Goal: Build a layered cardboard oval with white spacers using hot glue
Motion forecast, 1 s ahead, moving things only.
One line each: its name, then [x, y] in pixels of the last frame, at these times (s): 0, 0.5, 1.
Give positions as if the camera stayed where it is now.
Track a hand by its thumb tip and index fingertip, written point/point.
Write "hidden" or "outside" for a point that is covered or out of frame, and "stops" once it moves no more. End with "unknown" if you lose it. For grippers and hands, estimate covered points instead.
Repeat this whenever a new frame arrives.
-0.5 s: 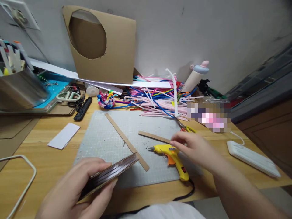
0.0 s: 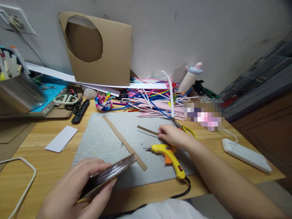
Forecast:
layered cardboard oval with white spacers: hidden [108, 177] [103, 181]
short cardboard strip: [153, 132] [139, 145] [153, 151]
right hand: [160, 134]/[162, 135] [158, 149]/[148, 142] [160, 155]/[153, 148]

